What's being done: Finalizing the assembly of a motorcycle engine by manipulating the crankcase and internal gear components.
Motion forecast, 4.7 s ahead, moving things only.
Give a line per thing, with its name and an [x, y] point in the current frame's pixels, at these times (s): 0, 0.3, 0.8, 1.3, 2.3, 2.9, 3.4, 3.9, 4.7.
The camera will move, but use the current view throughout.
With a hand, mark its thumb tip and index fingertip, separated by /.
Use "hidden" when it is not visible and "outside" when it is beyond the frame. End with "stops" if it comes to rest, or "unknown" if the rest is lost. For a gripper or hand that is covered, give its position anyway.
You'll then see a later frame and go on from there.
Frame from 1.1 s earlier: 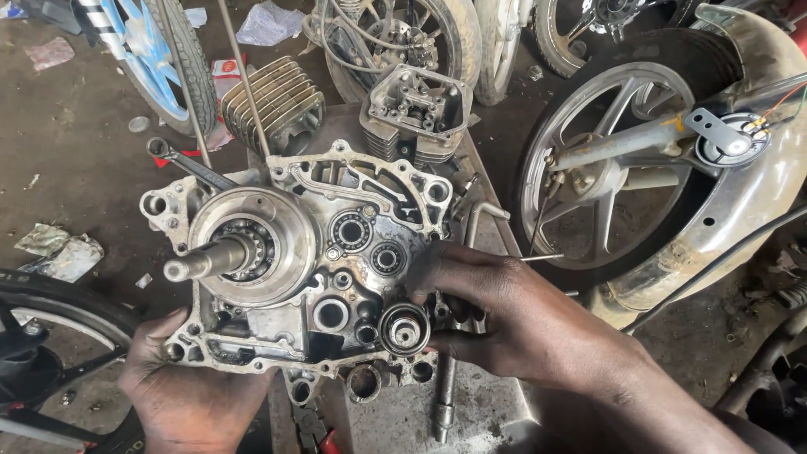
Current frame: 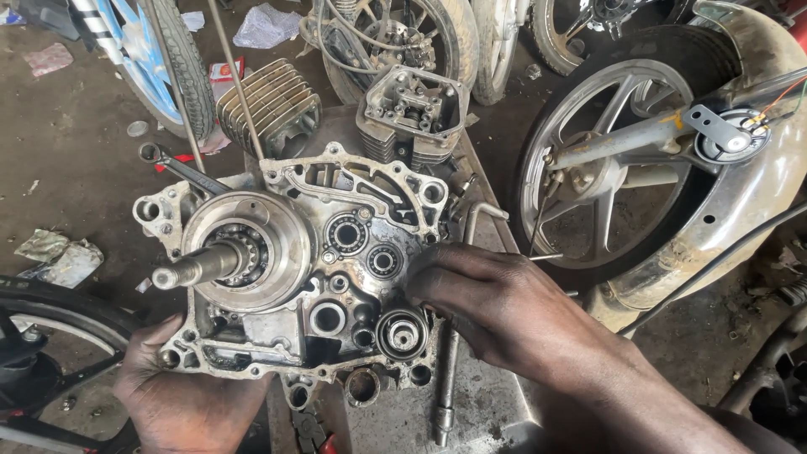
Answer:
right hand: [432, 303]/[408, 301] [436, 305]/[420, 304] [438, 296]/[419, 283] [422, 356]/[425, 286] [371, 354]/[420, 288] [383, 351]/[393, 297] [379, 360]/[387, 296] [395, 363]/[346, 297] [373, 326]/[387, 288]

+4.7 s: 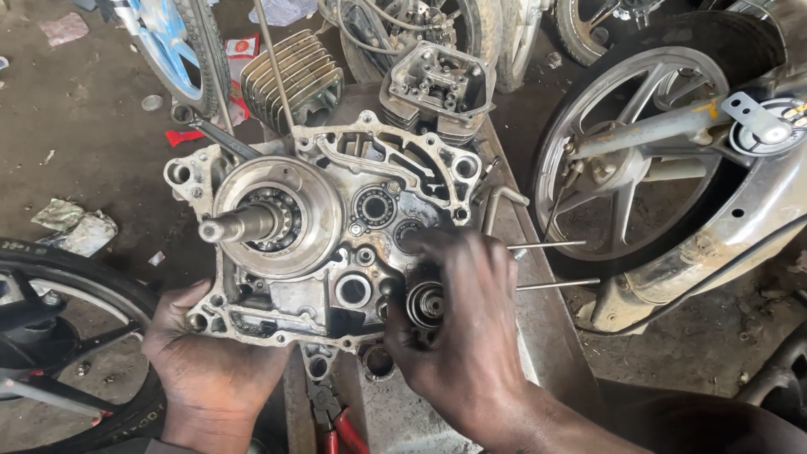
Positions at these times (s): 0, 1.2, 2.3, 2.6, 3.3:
left hand: [205, 281]/[243, 235] [207, 281]/[243, 237] [208, 280]/[242, 233] [201, 288]/[244, 240] [195, 289]/[229, 225]
right hand: [401, 302]/[420, 264] [453, 342]/[417, 275] [453, 329]/[432, 236] [455, 327]/[441, 229] [454, 324]/[482, 229]

